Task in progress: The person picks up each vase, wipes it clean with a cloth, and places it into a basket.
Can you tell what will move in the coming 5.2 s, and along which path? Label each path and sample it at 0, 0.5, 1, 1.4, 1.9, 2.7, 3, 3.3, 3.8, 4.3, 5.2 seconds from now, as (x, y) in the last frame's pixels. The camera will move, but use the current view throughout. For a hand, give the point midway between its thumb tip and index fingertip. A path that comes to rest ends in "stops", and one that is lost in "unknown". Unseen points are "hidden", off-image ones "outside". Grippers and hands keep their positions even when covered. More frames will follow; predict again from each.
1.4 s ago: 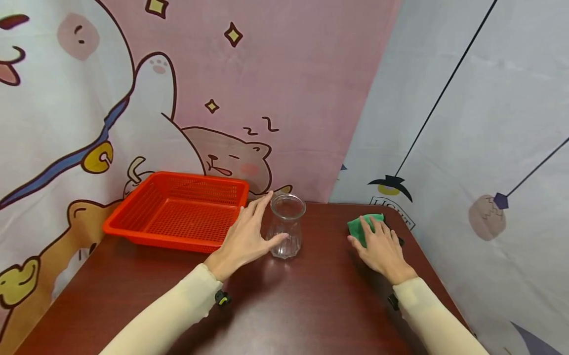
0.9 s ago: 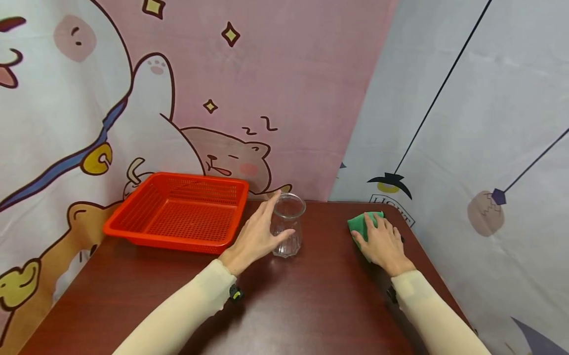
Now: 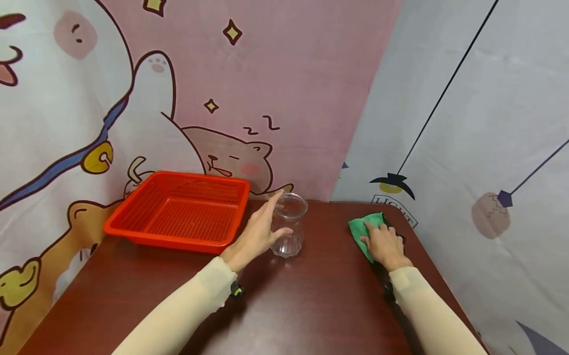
green cloth: (365, 231) (366, 231) (357, 232) (348, 231) (330, 227) (309, 224) (307, 224) (305, 224) (305, 230) (309, 242) (313, 255)
right hand: (370, 230) (373, 229) (365, 226) (355, 222) (336, 213) (315, 213) (314, 205) (311, 206) (306, 215) (308, 229) (310, 250)

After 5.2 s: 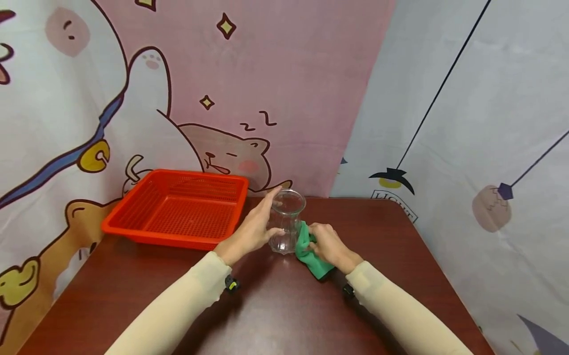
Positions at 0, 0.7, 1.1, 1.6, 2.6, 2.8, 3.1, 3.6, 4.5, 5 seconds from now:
green cloth: (311, 251) (312, 251) (312, 251) (310, 244) (309, 221) (308, 221) (307, 221) (306, 222) (307, 236) (309, 244)
right hand: (309, 246) (310, 235) (310, 233) (311, 227) (314, 202) (313, 203) (311, 205) (309, 207) (306, 223) (306, 231)

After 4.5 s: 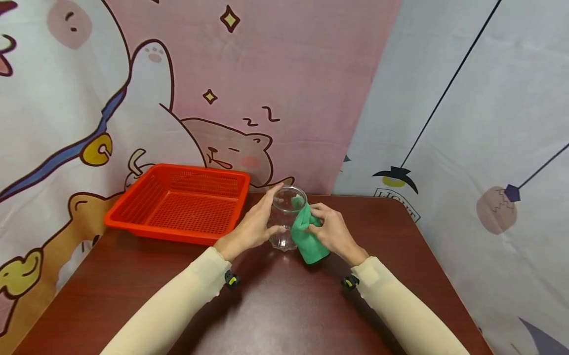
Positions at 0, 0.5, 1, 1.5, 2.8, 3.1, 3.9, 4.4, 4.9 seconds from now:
green cloth: (309, 234) (310, 241) (311, 248) (312, 250) (313, 247) (312, 243) (311, 233) (311, 220) (310, 219)
right hand: (308, 221) (308, 228) (310, 239) (310, 244) (312, 231) (311, 228) (311, 215) (314, 203) (314, 203)

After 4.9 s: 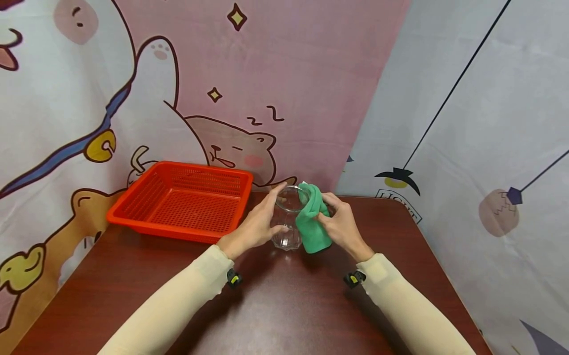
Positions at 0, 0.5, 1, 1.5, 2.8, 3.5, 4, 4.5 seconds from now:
green cloth: (313, 219) (312, 220) (310, 224) (312, 234) (315, 250) (314, 249) (315, 248) (314, 240)
right hand: (318, 203) (316, 204) (313, 211) (313, 222) (313, 241) (315, 235) (311, 234) (312, 225)

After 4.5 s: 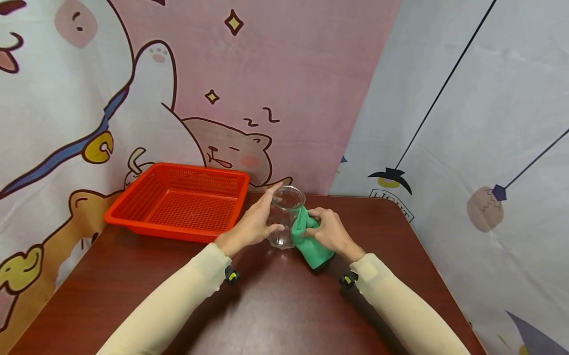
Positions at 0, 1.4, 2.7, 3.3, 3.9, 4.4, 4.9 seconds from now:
green cloth: (309, 239) (309, 219) (306, 224) (308, 236) (310, 245) stops
right hand: (307, 224) (310, 205) (308, 214) (309, 225) (310, 237) (311, 241) (308, 242)

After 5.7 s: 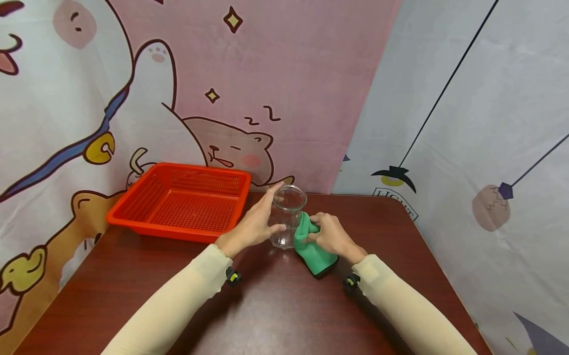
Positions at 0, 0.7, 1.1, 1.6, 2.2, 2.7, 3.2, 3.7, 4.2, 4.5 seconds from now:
green cloth: (312, 246) (310, 230) (314, 220) (318, 221) (324, 225) (323, 226) (324, 227) (321, 227) (314, 226) (310, 225)
right hand: (308, 234) (309, 217) (314, 207) (318, 209) (325, 211) (325, 213) (324, 214) (321, 214) (317, 208) (312, 210)

